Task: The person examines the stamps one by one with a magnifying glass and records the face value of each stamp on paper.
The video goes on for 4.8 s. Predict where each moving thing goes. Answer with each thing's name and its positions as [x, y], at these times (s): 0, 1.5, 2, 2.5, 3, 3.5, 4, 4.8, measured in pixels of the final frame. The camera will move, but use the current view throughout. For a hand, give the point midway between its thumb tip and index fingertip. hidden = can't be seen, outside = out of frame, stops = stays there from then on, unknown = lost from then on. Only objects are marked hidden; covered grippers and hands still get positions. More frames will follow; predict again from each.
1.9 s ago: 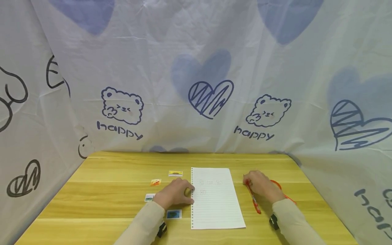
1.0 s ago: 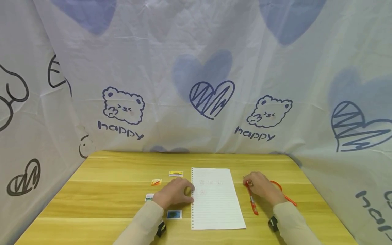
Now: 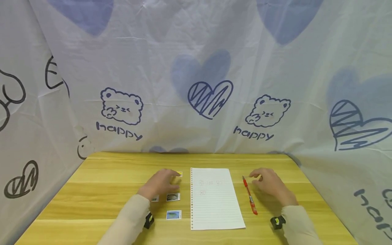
orange magnifying glass: [276, 186] [276, 186] [274, 188] [273, 188] [268, 186] [255, 179] [233, 171] [210, 169]
left hand: [180, 179] [171, 172] stops
right hand: [247, 177] [270, 183] [274, 188] [275, 190] [271, 187] [258, 179] [238, 171] [216, 168]

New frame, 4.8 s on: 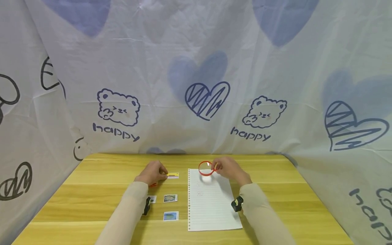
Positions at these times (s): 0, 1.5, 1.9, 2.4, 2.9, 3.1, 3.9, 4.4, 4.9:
orange magnifying glass: [208, 169] [183, 172] [180, 172] [178, 173] stops
right hand: [213, 168] [191, 170] [188, 170] [187, 171] stops

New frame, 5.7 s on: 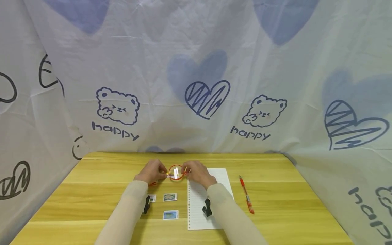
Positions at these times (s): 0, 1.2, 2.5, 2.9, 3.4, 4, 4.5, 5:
orange magnifying glass: [177, 172] [195, 168] [222, 169] [229, 171] [237, 175] [250, 179] [257, 181] [260, 183]
right hand: [185, 171] [202, 168] [227, 170] [232, 172] [241, 176] [252, 181] [259, 183] [262, 185]

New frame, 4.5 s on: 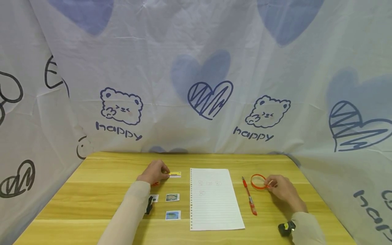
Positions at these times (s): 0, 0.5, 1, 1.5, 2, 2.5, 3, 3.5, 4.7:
red pen: [249, 196] [249, 196] [249, 196] [249, 196] [249, 196] [250, 196] [247, 198] [250, 198] [241, 167]
left hand: [170, 172] [170, 172] [170, 172] [178, 172] [190, 185] [193, 192] stops
right hand: [262, 184] [265, 186] [266, 186] [255, 181] [245, 184] [243, 185] [243, 186] [244, 186] [232, 173]

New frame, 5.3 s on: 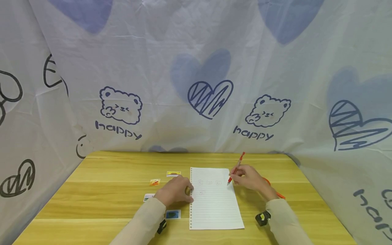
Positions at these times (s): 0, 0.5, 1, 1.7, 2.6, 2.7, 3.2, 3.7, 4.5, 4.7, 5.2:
red pen: [236, 168] [233, 173] [226, 176] [223, 178] [224, 177] [223, 178] [223, 179] [222, 179] [223, 179] [224, 179] [227, 178]
right hand: [227, 173] [222, 175] [214, 179] [211, 182] [211, 182] [212, 183] [211, 184] [211, 184] [212, 183] stops

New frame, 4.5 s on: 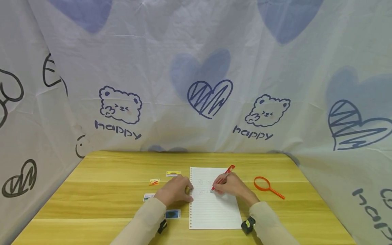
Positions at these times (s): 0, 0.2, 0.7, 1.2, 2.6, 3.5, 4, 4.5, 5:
red pen: [223, 178] [223, 179] [226, 177] [226, 177] [227, 176] [236, 176] [240, 176] [246, 182] [243, 193]
right hand: [212, 183] [212, 184] [214, 183] [214, 181] [215, 180] [224, 180] [229, 178] [236, 175] [240, 177]

